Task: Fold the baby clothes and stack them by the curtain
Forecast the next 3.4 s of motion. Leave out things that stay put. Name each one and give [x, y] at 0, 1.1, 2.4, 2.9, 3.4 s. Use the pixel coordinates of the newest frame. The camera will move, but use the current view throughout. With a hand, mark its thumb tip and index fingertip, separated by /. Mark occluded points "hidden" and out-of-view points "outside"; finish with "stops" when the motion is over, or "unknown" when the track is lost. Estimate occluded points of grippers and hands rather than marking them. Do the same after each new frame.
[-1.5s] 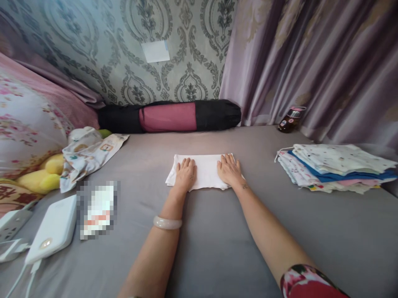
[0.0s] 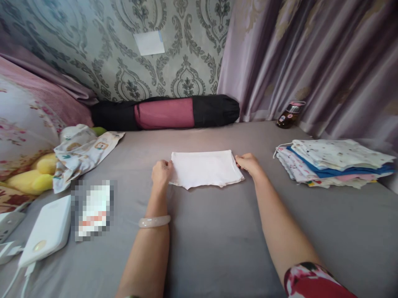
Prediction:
folded white baby garment: [205, 169] [203, 169] [352, 140] [350, 144] [335, 148]
right hand: [234, 158]/[236, 165] [231, 161]/[232, 161] [393, 110]/[384, 118] [388, 117]/[377, 125] [357, 132]/[358, 133]

